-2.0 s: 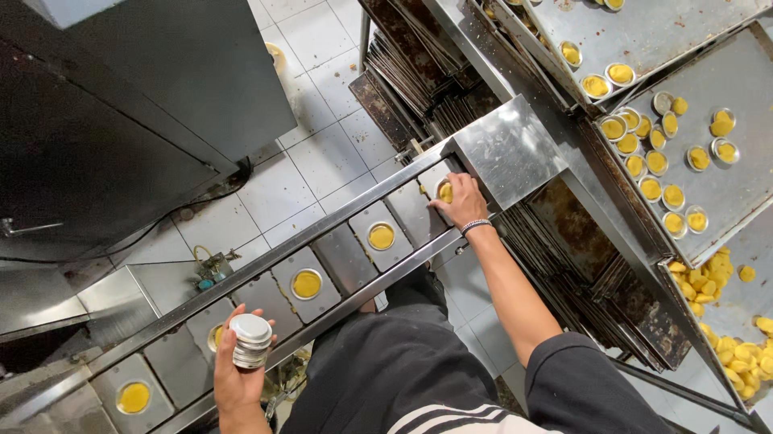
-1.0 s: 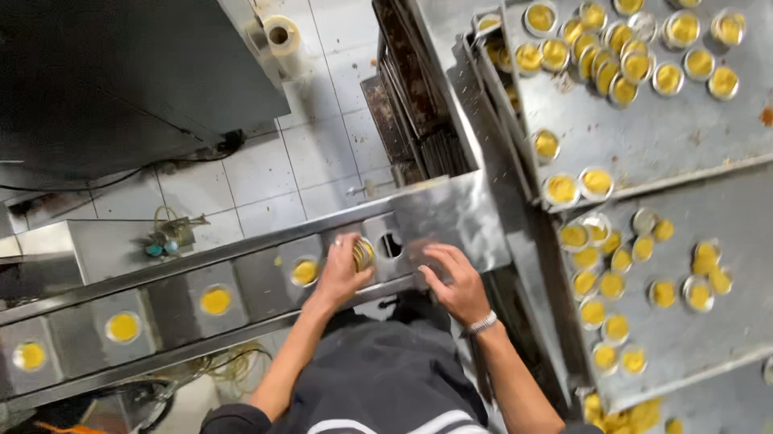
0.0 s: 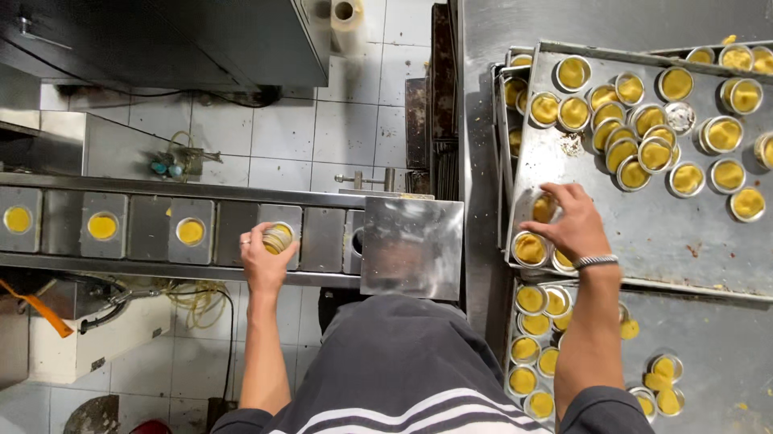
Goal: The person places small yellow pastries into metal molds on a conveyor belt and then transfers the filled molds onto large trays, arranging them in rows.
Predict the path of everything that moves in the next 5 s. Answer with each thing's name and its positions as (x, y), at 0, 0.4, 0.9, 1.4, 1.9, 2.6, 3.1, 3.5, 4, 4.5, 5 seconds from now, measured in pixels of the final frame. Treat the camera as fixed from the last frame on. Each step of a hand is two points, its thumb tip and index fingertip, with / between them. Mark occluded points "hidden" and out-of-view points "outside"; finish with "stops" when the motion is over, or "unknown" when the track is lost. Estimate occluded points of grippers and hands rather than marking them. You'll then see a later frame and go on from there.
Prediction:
stack of filled metal molds: (275, 239) (333, 240) (289, 240) (340, 242) (313, 238) (339, 237) (316, 239) (285, 234) (338, 239) (304, 236) (324, 234)
stack of filled metal molds: (545, 209) (581, 249) (559, 242) (528, 244) (624, 191) (644, 169) (649, 176) (635, 171) (591, 204) (642, 177) (636, 174)
left hand: (298, 249)/(271, 226) (349, 250)/(341, 220) (310, 246)/(285, 225) (350, 259)/(344, 224) (327, 241)/(309, 222) (356, 246)/(345, 221) (334, 235)/(317, 218) (293, 227)/(280, 221) (360, 243)/(339, 224) (322, 226)/(301, 223) (352, 233)/(339, 213)
right hand: (524, 228)/(540, 187) (560, 265)/(583, 229) (537, 258)/(555, 220) (516, 263)/(518, 222) (603, 205)/(622, 176) (614, 179)/(651, 150) (626, 180)/(653, 155) (609, 180)/(640, 156) (568, 216)/(599, 189) (617, 194)/(656, 167) (610, 181)/(650, 171)

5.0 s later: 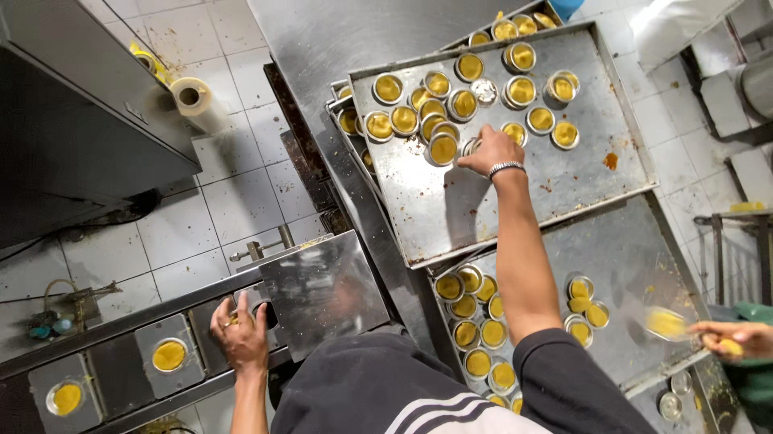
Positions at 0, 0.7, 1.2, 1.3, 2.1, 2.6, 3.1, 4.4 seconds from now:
stack of filled metal molds: (472, 148) (428, 141) (428, 133) (426, 132) (257, 254) (156, 356) (213, 336) (199, 338)
left hand: (264, 306)/(242, 293) (225, 312)/(196, 301) (188, 325)/(150, 317) (177, 327)/(142, 320) (107, 355)/(71, 358) (135, 378)/(122, 350) (104, 389)/(86, 367) (151, 370)/(159, 354)
right hand: (456, 162)/(481, 141) (418, 157)/(442, 128) (420, 156)/(436, 114) (405, 154)/(439, 122) (265, 283)/(253, 235) (166, 373)/(165, 342) (207, 356)/(225, 318) (187, 360)/(206, 328)

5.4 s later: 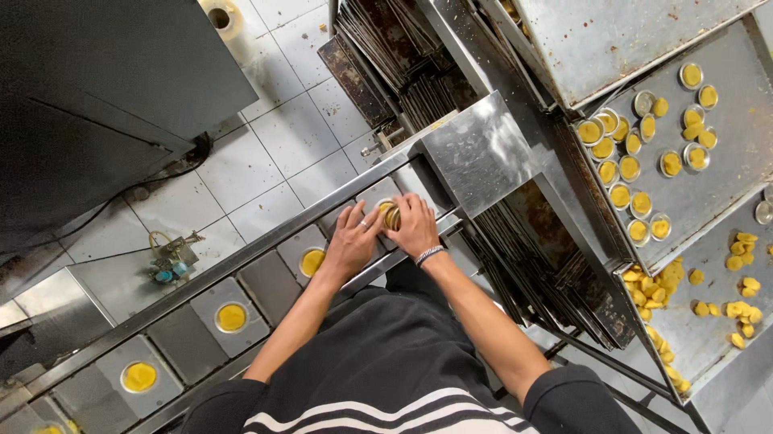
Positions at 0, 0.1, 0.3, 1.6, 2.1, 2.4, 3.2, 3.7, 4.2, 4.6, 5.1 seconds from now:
stack of filled metal molds: (390, 216) (392, 221) (409, 217) (441, 188) (487, 172) (477, 150) (344, 243) (349, 253) (354, 239) (409, 203) (373, 226)
left hand: (373, 233)/(385, 213) (369, 236)/(381, 216) (353, 250)/(365, 228) (345, 243)/(351, 228) (490, 212)/(473, 160) (497, 168)/(486, 133) (357, 244)/(329, 233) (360, 248)/(332, 238) (369, 239)/(345, 230) (424, 194)/(401, 186) (383, 211)/(361, 224)
right hand: (383, 229)/(395, 200) (385, 232)/(395, 205) (394, 224)/(413, 201) (417, 196)/(444, 177) (505, 129)/(504, 137) (512, 141)/(510, 140) (509, 142)/(507, 138) (513, 139)/(510, 135) (534, 133)/(532, 127) (554, 126)/(551, 116) (588, 99)/(585, 86)

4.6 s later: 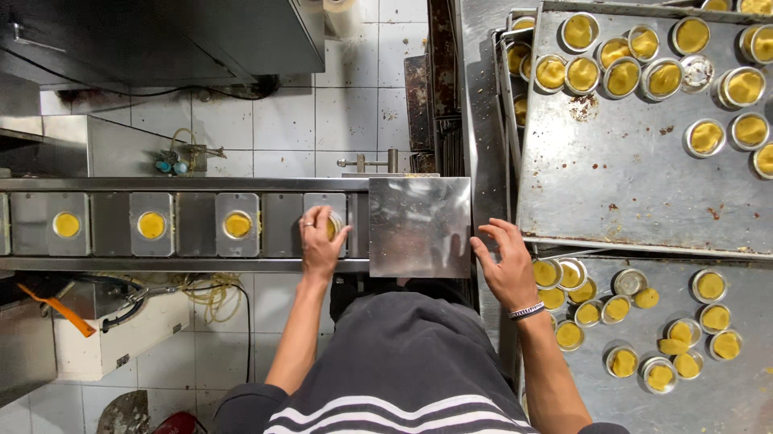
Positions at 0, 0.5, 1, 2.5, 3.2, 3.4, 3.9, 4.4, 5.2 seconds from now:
stack of filled metal molds: (329, 227) (284, 226) (337, 228) hidden hidden hidden hidden hidden hidden
stack of filled metal molds: hidden hidden hidden (547, 54) (615, 81) (595, 103) (572, 97) (398, 165) (274, 222)
left hand: (350, 228)/(330, 208) (305, 220)/(273, 218) (359, 226)/(345, 209) (341, 217)/(314, 192) (287, 211)/(263, 191) (272, 211)/(246, 194) (232, 217)/(205, 199) (200, 217)/(176, 199) (198, 240)/(190, 217)
right hand: (474, 240)/(481, 229) (509, 234)/(517, 220) (621, 124)/(635, 113) (541, 87)/(542, 39) (590, 106)/(611, 65) (572, 128)/(592, 90) (555, 112)/(579, 86) (367, 178)/(398, 149) (260, 237)/(270, 208)

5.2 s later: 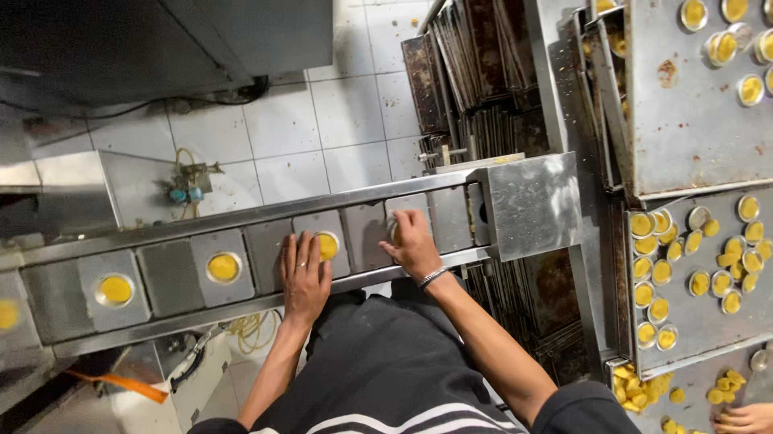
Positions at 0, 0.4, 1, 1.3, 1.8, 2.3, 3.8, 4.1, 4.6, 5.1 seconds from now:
stack of filled metal molds: (396, 227) (383, 234) (422, 226) (450, 229) (454, 218) (480, 249) hidden hidden hidden hidden
stack of filled metal molds: (772, 43) (772, 43) (772, 43) (772, 43) (772, 43) (772, 43) (733, 59) (756, 68) (765, 11) (711, 67)
empty metal mold: (742, 34) (742, 34) (742, 34) (742, 34) (742, 34) (742, 34) (734, 48) (688, 87) stops
metal mold with yellow pastry: (721, 47) (721, 47) (721, 47) (721, 47) (721, 47) (721, 47) (702, 62) (664, 71) stops
left hand: (327, 261)/(317, 239) (366, 251)/(370, 225) (342, 258)/(334, 234) (334, 253)/(327, 232) (399, 234)/(395, 215) (468, 252)/(462, 236) unknown
right hand: (382, 245)/(392, 214) (379, 252)/(385, 221) (408, 234)/(425, 209) (429, 231)/(452, 213) (434, 230)/(460, 206) (474, 266)/(480, 227) (751, 52)/(747, 45) outside outside (731, 71)/(740, 48)

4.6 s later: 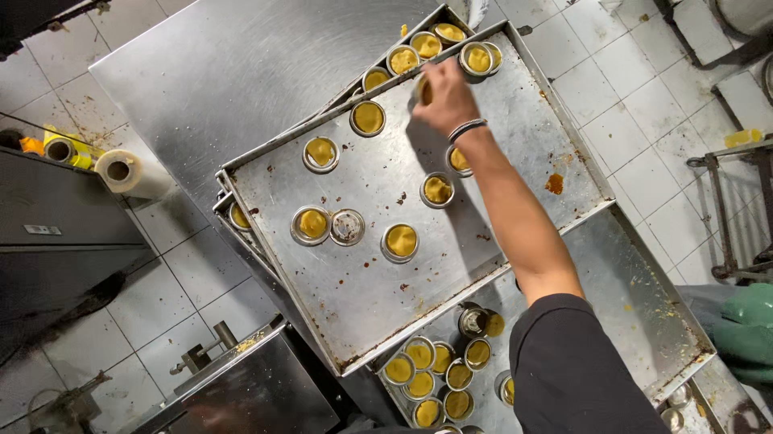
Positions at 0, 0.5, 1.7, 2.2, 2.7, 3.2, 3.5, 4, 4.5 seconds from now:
stack of filled metal molds: (424, 92) (405, 162) (400, 236) (406, 233) (424, 192) (455, 157) (414, 220) (474, 194) (400, 277)
metal mold with yellow pastry: (400, 242) (400, 242) (400, 242) (400, 242) (400, 242) (400, 242) (400, 242) (400, 242) (400, 279)
metal mold with yellow pastry: (459, 159) (459, 159) (459, 159) (459, 159) (459, 159) (459, 159) (459, 159) (474, 197) hidden
metal mold with yellow pastry: (310, 224) (310, 224) (310, 261) (331, 244) (351, 228) (339, 199) (330, 155) (331, 280) (345, 252)
right hand: (426, 103)/(430, 78) (403, 175)/(395, 154) (404, 252)/(397, 219) (411, 248)/(403, 217) (418, 217)/(418, 179) (453, 181)/(455, 142) (420, 239)/(409, 207) (470, 218)/(473, 181) (397, 294)/(382, 276)

